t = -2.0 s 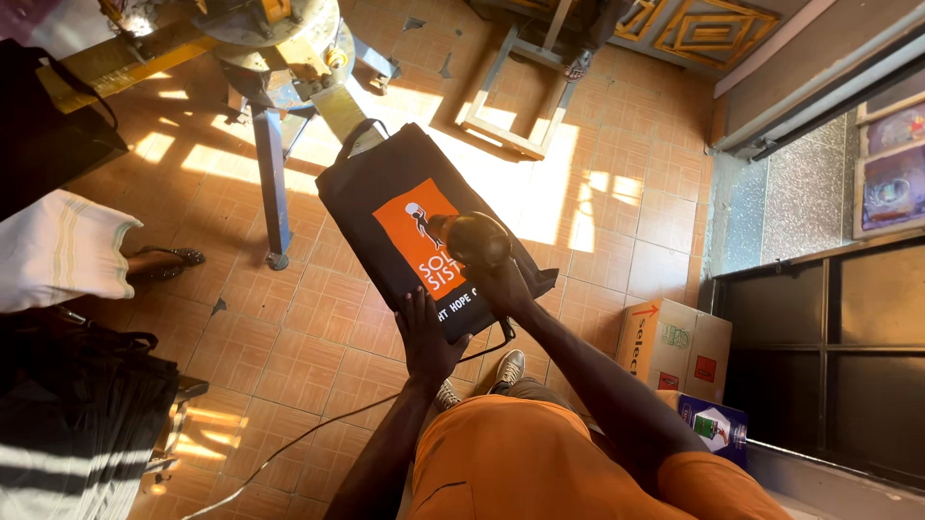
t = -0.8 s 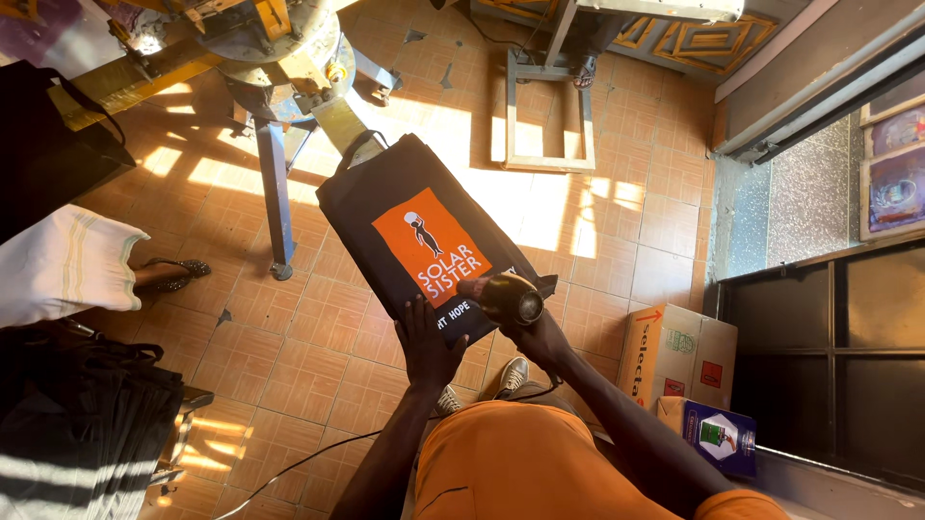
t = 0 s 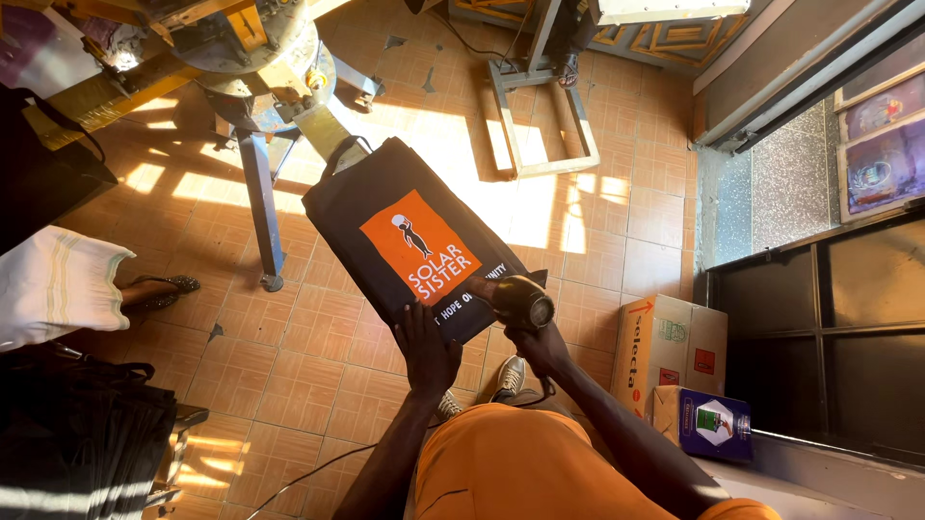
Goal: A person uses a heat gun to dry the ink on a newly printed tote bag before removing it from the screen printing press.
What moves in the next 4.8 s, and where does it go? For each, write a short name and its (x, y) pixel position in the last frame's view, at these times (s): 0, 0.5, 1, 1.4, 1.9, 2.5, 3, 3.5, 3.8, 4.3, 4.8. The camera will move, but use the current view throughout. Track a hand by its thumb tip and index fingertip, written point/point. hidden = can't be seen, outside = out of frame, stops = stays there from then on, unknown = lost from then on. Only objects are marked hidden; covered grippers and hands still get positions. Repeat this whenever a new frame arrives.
black hair dryer (heat gun): (516, 300) (520, 298) (521, 294) (570, 276) (581, 279) (510, 301) (477, 273) (436, 218) (457, 264) (484, 315) (540, 293)
black Solar Sister tote bag: (415, 241) (376, 267) (223, 321) (16, 194) stops
black Solar Sister tote bag: hidden hidden (523, 23) (523, 23) (523, 23) (423, 241) (413, 244) (412, 248) (412, 248) (413, 243) (424, 249)
yellow screen printing carousel: (252, 43) (249, 40) (232, 32) (277, 87) stops
left hand: (454, 343)/(427, 307) (457, 340)/(431, 305) (397, 371)/(363, 352) (445, 343)/(416, 319) (501, 309)/(467, 277) (480, 337)/(409, 313) (478, 344)/(416, 297) (470, 353)/(409, 310) (468, 351)/(396, 313) (466, 348)/(392, 325) (455, 347)/(412, 337)
right hand: (510, 326)/(512, 327) (508, 327)/(510, 331) (511, 325)/(509, 332) (547, 303)/(547, 314) (557, 303)/(561, 316) (509, 320)/(519, 328) (475, 302)/(481, 307) (432, 243)/(434, 239) (456, 290)/(445, 271) (490, 349)/(493, 346) (533, 323)/(538, 328)

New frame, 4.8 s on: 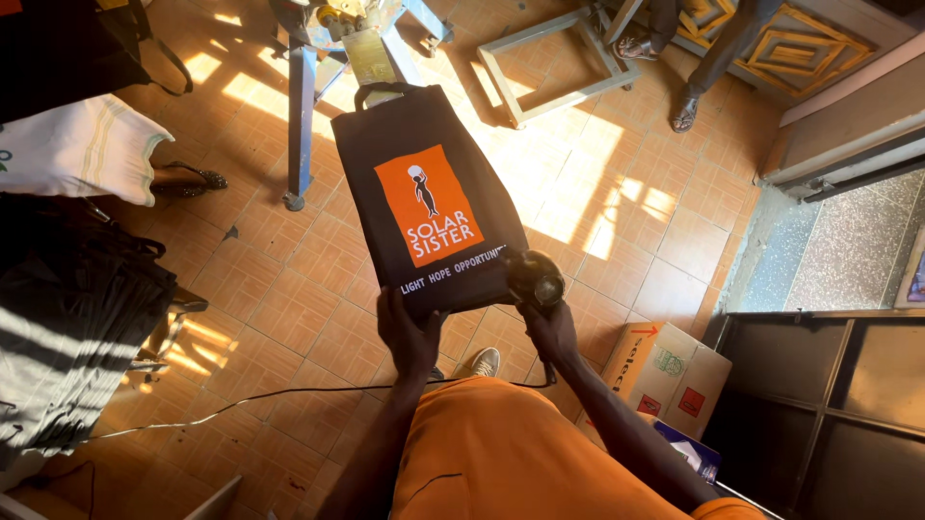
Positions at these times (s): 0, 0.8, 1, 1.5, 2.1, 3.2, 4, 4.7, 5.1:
black hair dryer (heat gun): (533, 280) (520, 296) (524, 279) (496, 291) (457, 179) (456, 195) (469, 260) (538, 260) (521, 232)
black Solar Sister tote bag: (428, 202) (431, 204) (429, 203) (422, 199) (404, 196) (409, 197) (426, 195) stops
left hand: (435, 309)/(395, 287) (492, 340)/(472, 298) (488, 337)/(470, 297) (480, 336)/(471, 305) (468, 342)/(466, 309) (472, 343)/(463, 328) (478, 330)/(468, 321) (481, 322)/(466, 292) (476, 326)/(462, 293)
right hand: (517, 308)/(521, 314) (511, 313)/(520, 334) (507, 304)/(514, 325) (484, 309)/(487, 321) (438, 222)/(446, 212) (434, 216)/(447, 212) (465, 289)/(465, 289) (526, 289)/(528, 304) (503, 267)/(503, 263)

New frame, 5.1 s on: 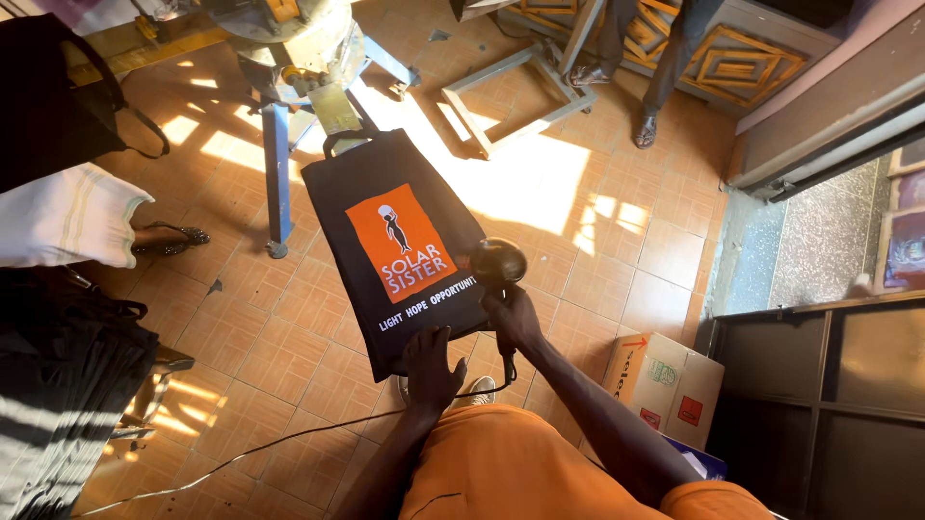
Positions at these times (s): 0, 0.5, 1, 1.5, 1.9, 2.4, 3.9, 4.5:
black hair dryer (heat gun): (497, 266) (480, 278) (495, 298) (509, 311) (528, 321) (558, 323) (440, 254) (386, 216)
black Solar Sister tote bag: (402, 243) (392, 239) (379, 235) (386, 239) (353, 267) (7, 105) stops
black Solar Sister tote bag: hidden hidden hidden hidden outside outside (378, 240) (374, 248)
yellow screen printing carousel: (286, 23) (286, 23) (286, 23) (263, 5) (279, 7) (282, 23) stops
left hand: (463, 362)/(447, 331) (457, 355)/(445, 332) (456, 358)/(447, 333) (466, 360)/(460, 335) (477, 366)/(465, 332) (424, 342)/(392, 319) (448, 367)/(427, 326) (448, 377)/(435, 339)
right hand: (483, 302)/(483, 297) (472, 306)/(474, 306) (474, 320)/(477, 323) (486, 335)/(485, 358) (512, 348)/(513, 367) (538, 349)/(533, 365) (435, 283)/(445, 287) (373, 234)/(382, 226)

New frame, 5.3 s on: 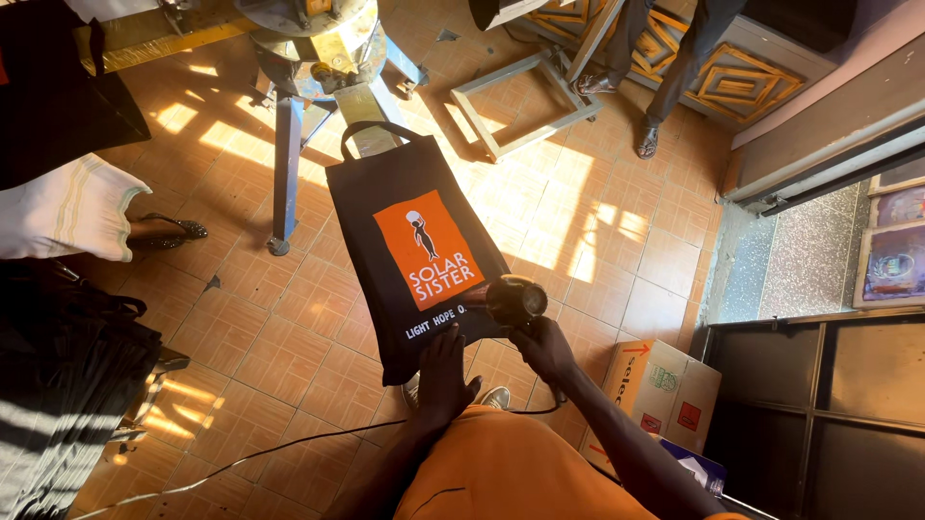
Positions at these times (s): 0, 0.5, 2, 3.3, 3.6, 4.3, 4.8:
black hair dryer (heat gun): (512, 300) (558, 301) (507, 280) (526, 301) (517, 304) (499, 304) (495, 302)
left hand: (480, 381)/(463, 341) (500, 385)/(474, 339) (471, 327)/(448, 289) (475, 361)/(458, 314) (472, 355)/(453, 312) (473, 365)/(457, 319) (476, 374)/(464, 327)
right hand: (511, 330)/(513, 334) (544, 334)/(545, 335) (487, 311)/(484, 304) (497, 315)/(497, 324) (491, 325)/(493, 325) stops

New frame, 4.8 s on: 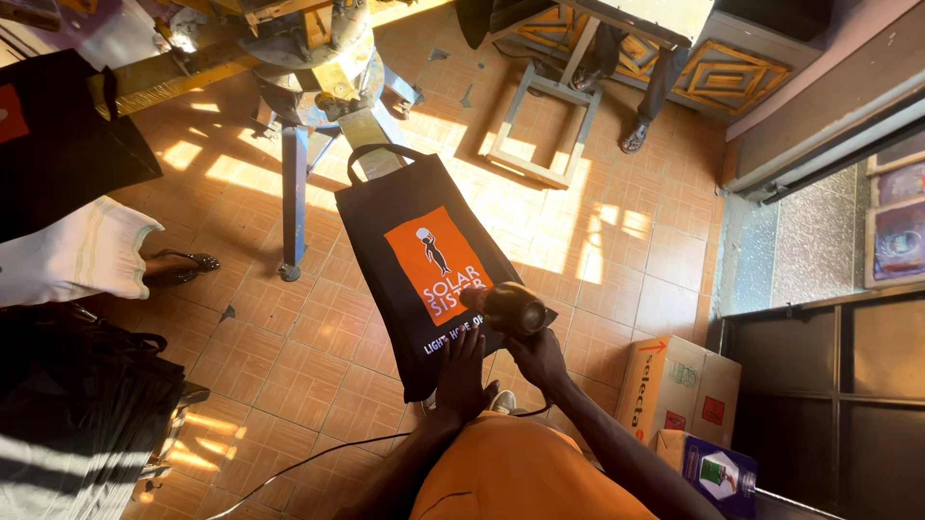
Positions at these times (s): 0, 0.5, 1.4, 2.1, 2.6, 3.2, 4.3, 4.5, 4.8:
black hair dryer (heat gun): (510, 309) (521, 308) (535, 324) (565, 307) (561, 306) (560, 308) stops
left hand: (498, 382)/(481, 337) (501, 372)/(481, 338) (503, 384)/(476, 356) (505, 379)/(487, 370) (506, 375)/(496, 380) (511, 380)/(501, 385) (519, 397)/(504, 398) stops
right hand: (505, 333)/(509, 338) (514, 334)/(513, 331) (536, 351)/(531, 349) (553, 336)/(556, 339) (545, 334)/(550, 334) (543, 335)/(548, 338) (545, 344)/(548, 335) stops

